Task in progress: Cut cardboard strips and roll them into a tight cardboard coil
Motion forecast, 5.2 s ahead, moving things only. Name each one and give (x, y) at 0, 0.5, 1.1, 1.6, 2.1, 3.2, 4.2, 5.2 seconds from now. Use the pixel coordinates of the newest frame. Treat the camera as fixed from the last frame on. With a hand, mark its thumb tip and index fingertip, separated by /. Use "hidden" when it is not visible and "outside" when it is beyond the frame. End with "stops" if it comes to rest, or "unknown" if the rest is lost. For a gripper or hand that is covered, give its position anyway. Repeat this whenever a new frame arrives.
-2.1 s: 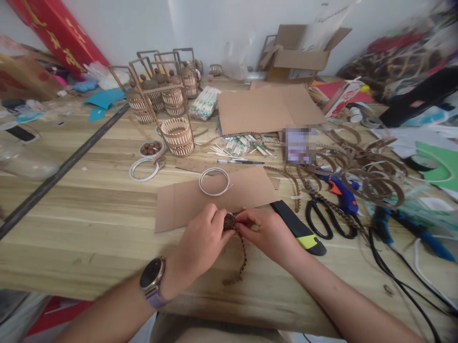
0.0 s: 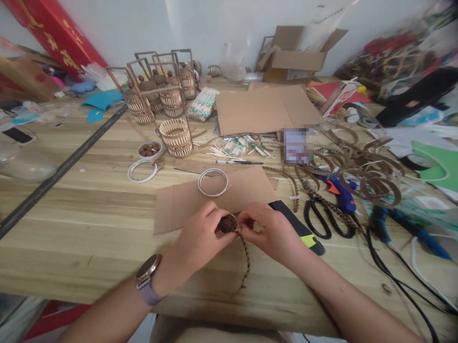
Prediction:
rolled cardboard coil: (228, 224) (233, 230) (227, 220) (225, 219) (226, 219) (221, 213) (225, 244) (227, 224)
left hand: (228, 230)/(229, 222) (234, 239)/(237, 226) (238, 232)/(229, 219) (238, 230)/(226, 217) (229, 223)/(227, 212) (226, 209)/(218, 200) (226, 245)/(224, 243) (238, 227)/(232, 218)
right hand: (246, 224)/(243, 231) (289, 188)/(289, 188) (306, 175)/(297, 170) (304, 173)/(298, 170) (231, 226)/(229, 227) (236, 224)/(234, 225) (231, 238)/(241, 237) (228, 234)/(241, 236)

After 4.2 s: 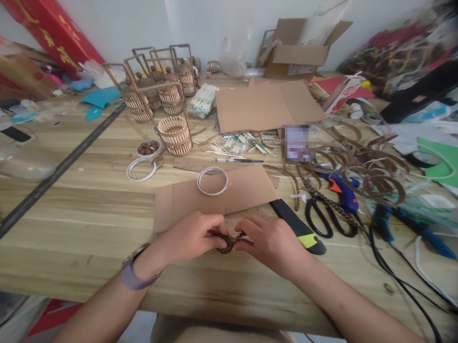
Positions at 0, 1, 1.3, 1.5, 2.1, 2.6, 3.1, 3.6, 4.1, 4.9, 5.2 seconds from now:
rolled cardboard coil: (225, 243) (227, 223) (223, 221) (223, 221) (223, 224) stops
left hand: (226, 244)/(224, 243) (238, 226)/(232, 217) (233, 222)/(225, 212) (232, 221)/(225, 212) (235, 228)/(227, 218) (237, 230)/(235, 221) (238, 241)/(235, 215) (234, 240)/(238, 220) (237, 238)/(241, 220) (233, 234)/(237, 205) (233, 233)/(239, 212)
right hand: (231, 237)/(241, 236) (227, 233)/(241, 235) (232, 229)/(239, 235) (232, 229)/(241, 237) (231, 230)/(240, 237) (232, 231)/(241, 231) (233, 229)/(240, 231) (235, 228)/(236, 227) (235, 226)/(234, 228) (236, 222)/(236, 225) (237, 222)/(234, 226)

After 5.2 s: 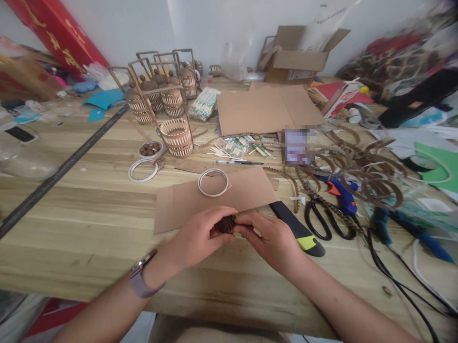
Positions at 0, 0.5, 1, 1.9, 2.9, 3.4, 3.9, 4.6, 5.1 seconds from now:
rolled cardboard coil: (225, 225) (227, 222) (226, 222) (213, 213) (224, 221) (222, 213) (225, 212) stops
white tape roll: (213, 183) (213, 183) (213, 183) (215, 183) (223, 192) (216, 180) stops
small white tape piece: hidden hidden hidden hidden (240, 200) (264, 171) (238, 208) stops
left hand: (234, 234)/(239, 213) (228, 230)/(236, 209) (232, 231)/(239, 215) (219, 218)/(219, 208) (235, 231)/(233, 212) (228, 221)/(227, 205) (232, 224)/(234, 202) stops
right hand: (237, 223)/(234, 227) (238, 223)/(234, 225) (246, 210)/(244, 212) (235, 189)/(229, 189) (249, 198)/(247, 203) (265, 181)/(268, 181) (240, 208)/(241, 207) (236, 210)/(237, 207) (239, 209)/(238, 212)

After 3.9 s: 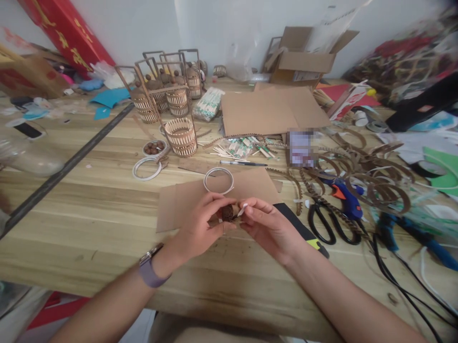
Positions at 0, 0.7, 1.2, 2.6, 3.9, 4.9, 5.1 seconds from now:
small white tape piece: (242, 210) (241, 208) (242, 208) (234, 208) (234, 213) stops
right hand: (245, 209)/(244, 209) (240, 211)/(241, 208) (243, 211)/(242, 213) (233, 216)/(232, 206) (242, 206)/(239, 207) (239, 217)/(233, 219) (239, 216)/(232, 219)

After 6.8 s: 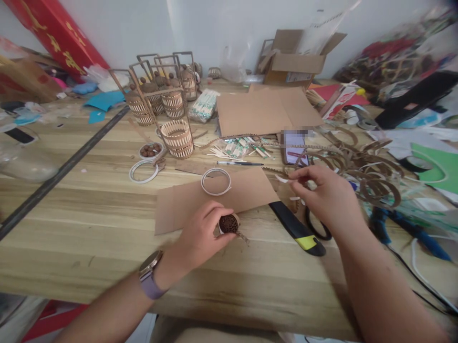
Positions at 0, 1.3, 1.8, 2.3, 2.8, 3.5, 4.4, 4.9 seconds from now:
rolled cardboard coil: (228, 224) (226, 217) (225, 216) (229, 225) (228, 239) (234, 238) (232, 233) (226, 223)
corrugated cardboard strip: (292, 180) (292, 180) (292, 180) (292, 180) (292, 180) (292, 180) (294, 166) (370, 138)
left hand: (230, 229)/(233, 213) (233, 223)/(226, 209) (232, 218)/(219, 212) (234, 229)/(219, 216) (231, 252)/(223, 233) (234, 240)/(246, 245) (235, 237)/(242, 235) (230, 218)/(239, 217)
right hand: (293, 181)/(292, 181) (246, 224)/(241, 228) (250, 225)/(243, 227) (246, 226)/(241, 227) (235, 243)/(251, 238) (234, 249)/(235, 236) (298, 182)/(298, 174) (378, 160)/(363, 152)

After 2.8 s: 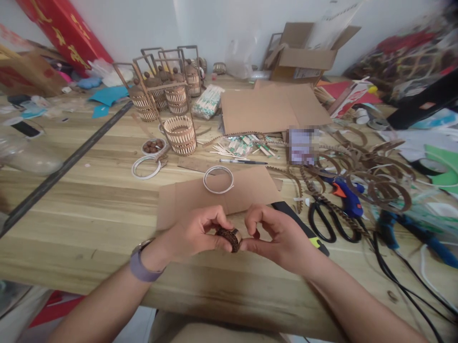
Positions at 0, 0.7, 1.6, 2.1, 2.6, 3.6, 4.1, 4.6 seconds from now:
rolled cardboard coil: (230, 238) (236, 238) (234, 232) (228, 222) (225, 217) (216, 210) (227, 220) (230, 222)
corrugated cardboard strip: (297, 181) (297, 181) (300, 166) (382, 137) (281, 233) (238, 232) (310, 207) (311, 214)
left hand: (232, 251)/(224, 231) (236, 240)/(247, 245) (237, 237)/(243, 235) (232, 218)/(241, 216) (216, 211)/(235, 213) (208, 194)/(226, 213) (225, 211)/(236, 213) (230, 219)/(239, 219)
right hand: (237, 243)/(253, 238) (236, 249)/(237, 235) (303, 183)/(303, 174) (390, 161)/(374, 153) (301, 187)/(291, 185) (228, 253)/(221, 252) (250, 232)/(239, 217) (257, 218)/(243, 208)

